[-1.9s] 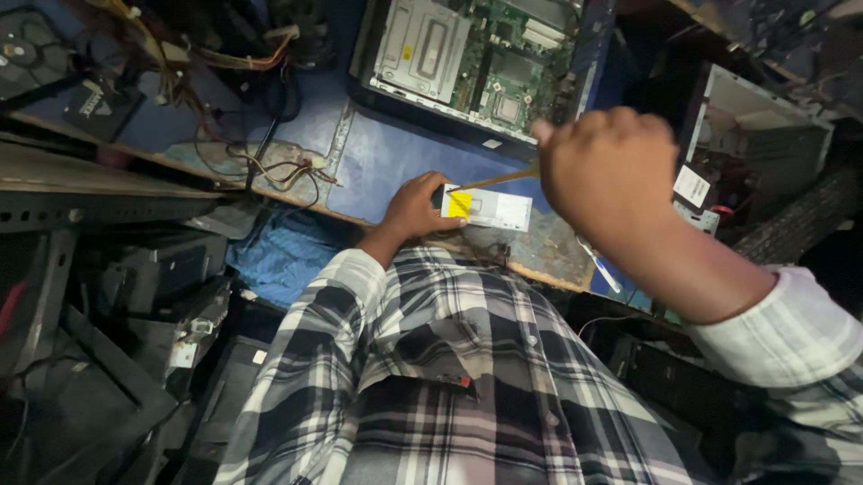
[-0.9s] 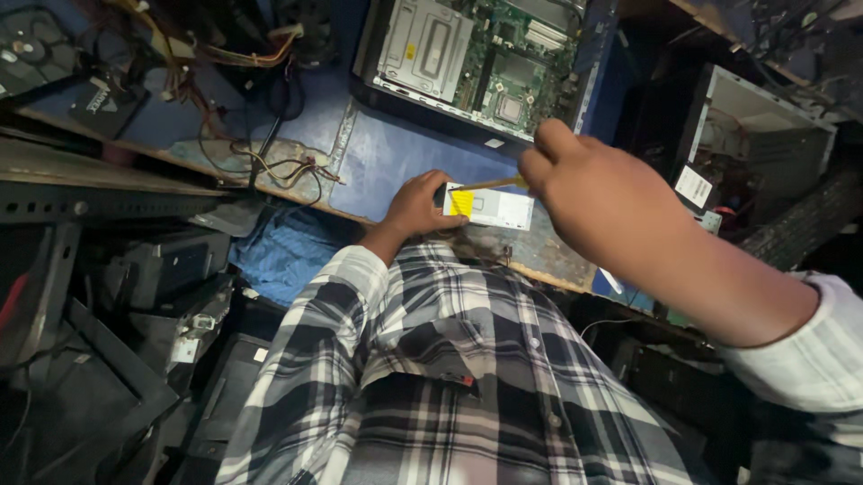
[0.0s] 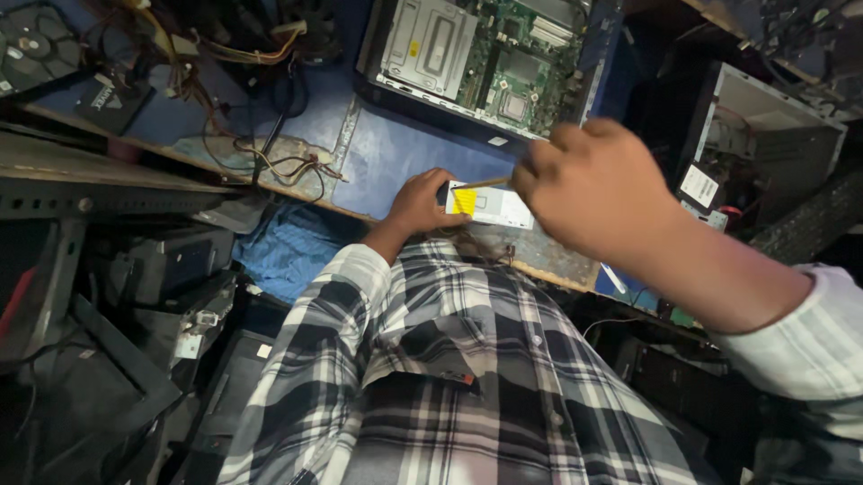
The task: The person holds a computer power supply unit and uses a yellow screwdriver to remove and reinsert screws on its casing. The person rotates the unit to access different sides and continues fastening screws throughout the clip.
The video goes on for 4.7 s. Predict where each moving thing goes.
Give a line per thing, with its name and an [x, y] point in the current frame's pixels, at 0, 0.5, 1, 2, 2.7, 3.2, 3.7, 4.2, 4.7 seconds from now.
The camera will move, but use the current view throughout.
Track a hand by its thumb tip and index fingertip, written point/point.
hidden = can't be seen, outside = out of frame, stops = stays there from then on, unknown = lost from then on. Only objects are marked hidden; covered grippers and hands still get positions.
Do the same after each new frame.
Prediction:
silver computer power supply unit: [489, 206] [488, 207] [488, 207] [482, 207] [483, 210] [481, 207] [486, 209] [478, 208] [521, 218]
long yellow screwdriver: [503, 181] [501, 187] [510, 187] [492, 191] [493, 199] [491, 198] [526, 195] [548, 226] [588, 266]
left hand: [466, 220]/[453, 184] [466, 221]/[454, 184] [465, 220]/[452, 184] [464, 221]/[451, 185] [462, 220]/[451, 183] [464, 219]/[451, 183] [463, 220]/[450, 182] [462, 219]/[449, 170] [540, 218]/[547, 208]
right hand: [547, 188]/[541, 176] [558, 204]/[537, 187] [543, 192]/[566, 180] [537, 216]/[530, 208] [536, 227]/[539, 213] [524, 229]/[540, 222] [557, 206]/[569, 199] [571, 281]/[559, 289] [578, 308]/[576, 321]

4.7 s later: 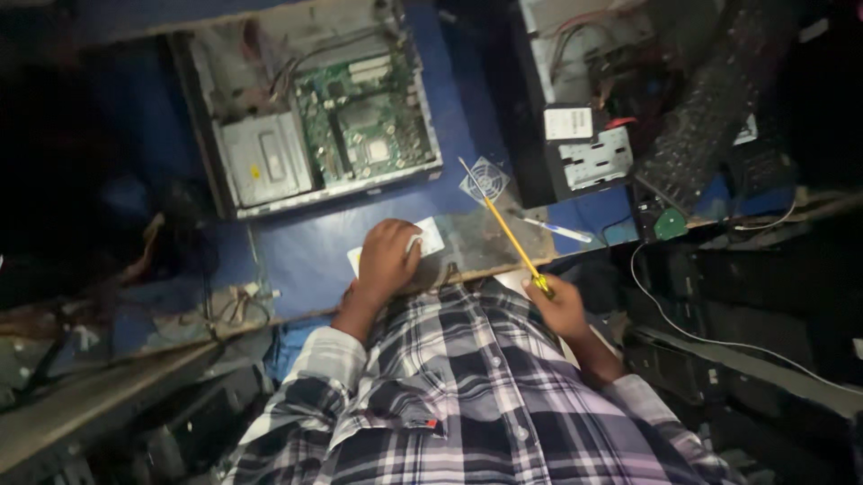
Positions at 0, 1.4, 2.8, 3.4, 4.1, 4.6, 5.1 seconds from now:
silver computer power supply unit: [421, 242] [380, 263] [380, 263] [380, 263] [380, 263] [380, 263] [371, 262]
long yellow screwdriver: [514, 240] [560, 217] [466, 278] [448, 294] [450, 304] [448, 298] [453, 296]
left hand: [419, 244]/[418, 232] [484, 118]/[485, 118] [352, 243]/[359, 239] [355, 246]/[359, 237] [366, 250]/[372, 244] [367, 244]/[374, 232] [371, 288]/[359, 242]
right hand: [525, 285]/[533, 296] [580, 266]/[581, 276] [520, 309]/[515, 307] [494, 327]/[490, 345] stops

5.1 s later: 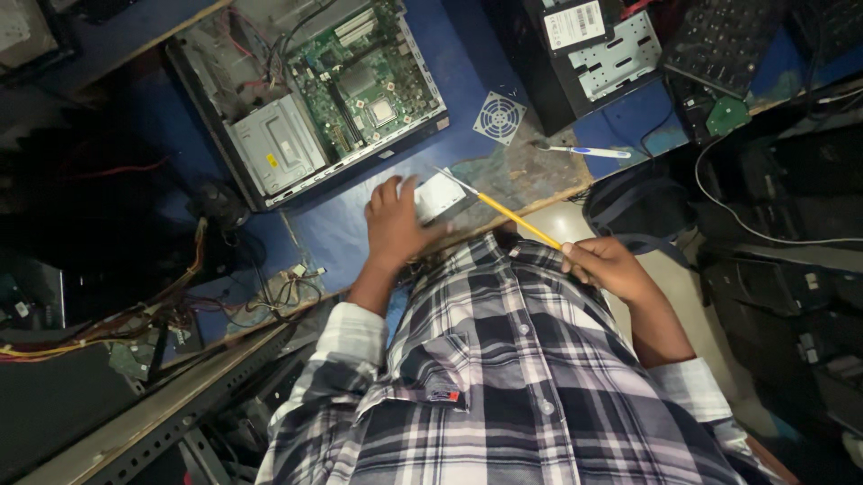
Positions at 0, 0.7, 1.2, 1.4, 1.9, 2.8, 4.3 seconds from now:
silver computer power supply unit: [431, 202] [428, 205] [422, 199] [425, 198] [404, 203] [412, 205] [417, 191]
long yellow screwdriver: [519, 221] [532, 212] [542, 211] [549, 210] [556, 180] [443, 178] [452, 186]
left hand: [436, 227]/[415, 183] [421, 234]/[408, 190] [408, 218]/[400, 188] [412, 207]/[394, 167] [491, 199]/[501, 175] [458, 199]/[456, 188] [458, 198]/[463, 186]
right hand: [567, 248]/[567, 272] [579, 241]/[576, 266] [592, 239]/[593, 260] [605, 235]/[615, 244] [581, 196]/[620, 176] [453, 197]/[430, 157] [448, 215]/[447, 171]

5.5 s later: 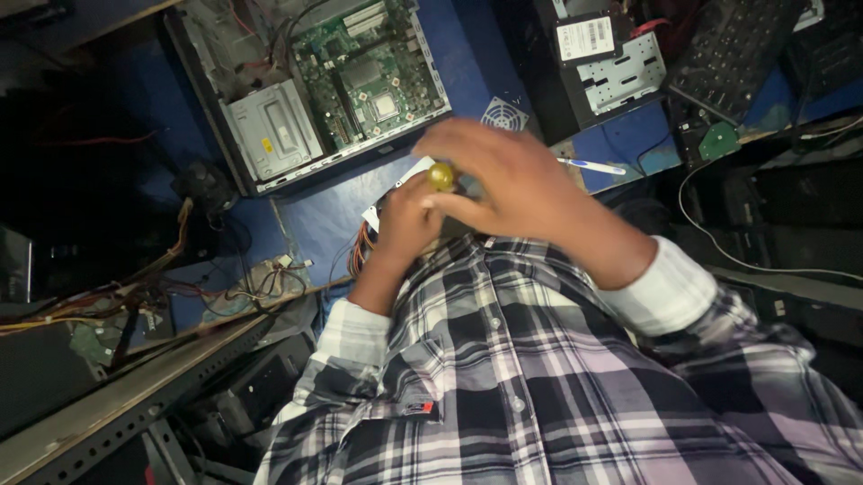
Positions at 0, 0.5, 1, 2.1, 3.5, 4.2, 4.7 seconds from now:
silver computer power supply unit: [402, 185] [403, 184] [410, 182] [410, 186] [408, 182] [421, 166] [419, 161]
long yellow screwdriver: [441, 178] [449, 173] [442, 210] [455, 193] [432, 217] [439, 192] [444, 174]
left hand: [439, 202]/[444, 188] [453, 195]/[451, 186] [443, 213]/[444, 203] [457, 203]/[454, 184] [447, 203]/[437, 184] [432, 205]/[436, 177] [431, 195]/[449, 157]
right hand: [432, 205]/[440, 161] [421, 188]/[461, 168] [441, 219]/[413, 190] [435, 203]/[450, 172] [449, 216]/[428, 188] [460, 203]/[421, 190] [428, 196]/[446, 161]

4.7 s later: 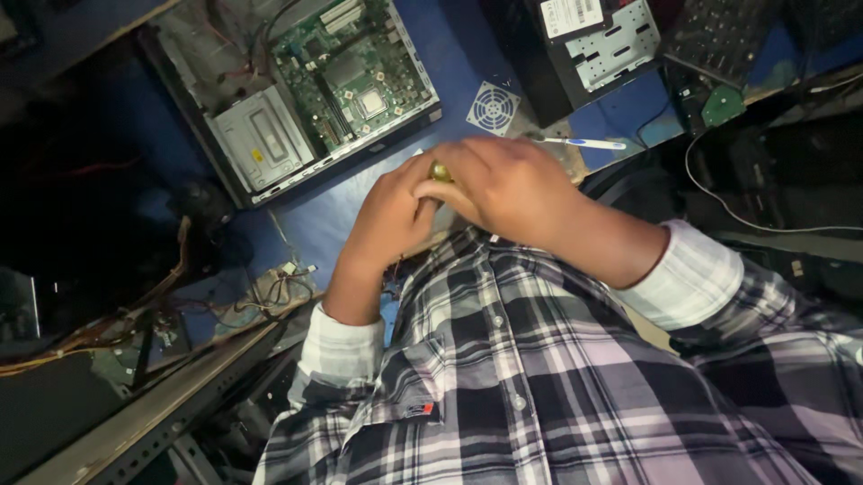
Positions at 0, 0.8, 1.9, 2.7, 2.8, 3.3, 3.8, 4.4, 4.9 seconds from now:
silver computer power supply unit: [415, 159] [410, 168] [407, 159] [407, 174] [407, 174] [410, 172] [419, 184] [406, 195] [406, 198]
long yellow screwdriver: [440, 172] [425, 203] [432, 172] [434, 185] [434, 187] [436, 195] [495, 185] [593, 155] [551, 164]
left hand: [430, 193]/[445, 152] [447, 200]/[455, 172] [433, 189]/[445, 154] [441, 200]/[443, 189] [444, 201]/[446, 177] [448, 204]/[456, 167] [427, 205]/[424, 180] [445, 220]/[443, 187] [442, 211]/[445, 194]
right hand: [425, 197]/[441, 159] [441, 210]/[424, 186] [431, 191]/[425, 161] [455, 202]/[421, 176] [459, 202]/[423, 178] [438, 211]/[433, 182] [481, 211]/[487, 181] [629, 180]/[643, 174] [597, 213]/[604, 191]

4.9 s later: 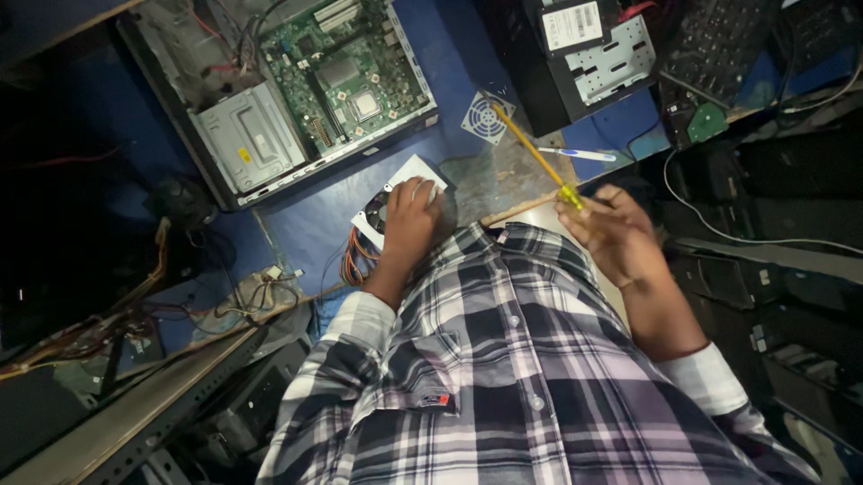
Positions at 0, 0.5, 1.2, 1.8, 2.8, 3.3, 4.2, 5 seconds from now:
silver computer power supply unit: [402, 198] [405, 197] [365, 218] [355, 221] [351, 228] [411, 175] [360, 219] [409, 167]
long yellow screwdriver: [546, 167] [572, 178] [390, 187] [385, 189] hidden hidden hidden hidden
left hand: [437, 212]/[440, 195] [428, 201]/[414, 167] [413, 209]/[417, 200] [406, 212]/[411, 203] [432, 212]/[430, 193] [430, 210]/[429, 191] [433, 203]/[437, 184] [427, 202]/[432, 189]
right hand: [590, 216]/[597, 195] [595, 207]/[607, 179] [398, 211]/[374, 164] [393, 212]/[370, 172] [397, 270]/[412, 252] [389, 244]/[430, 245] [386, 191]/[413, 217] [403, 176]/[419, 208]

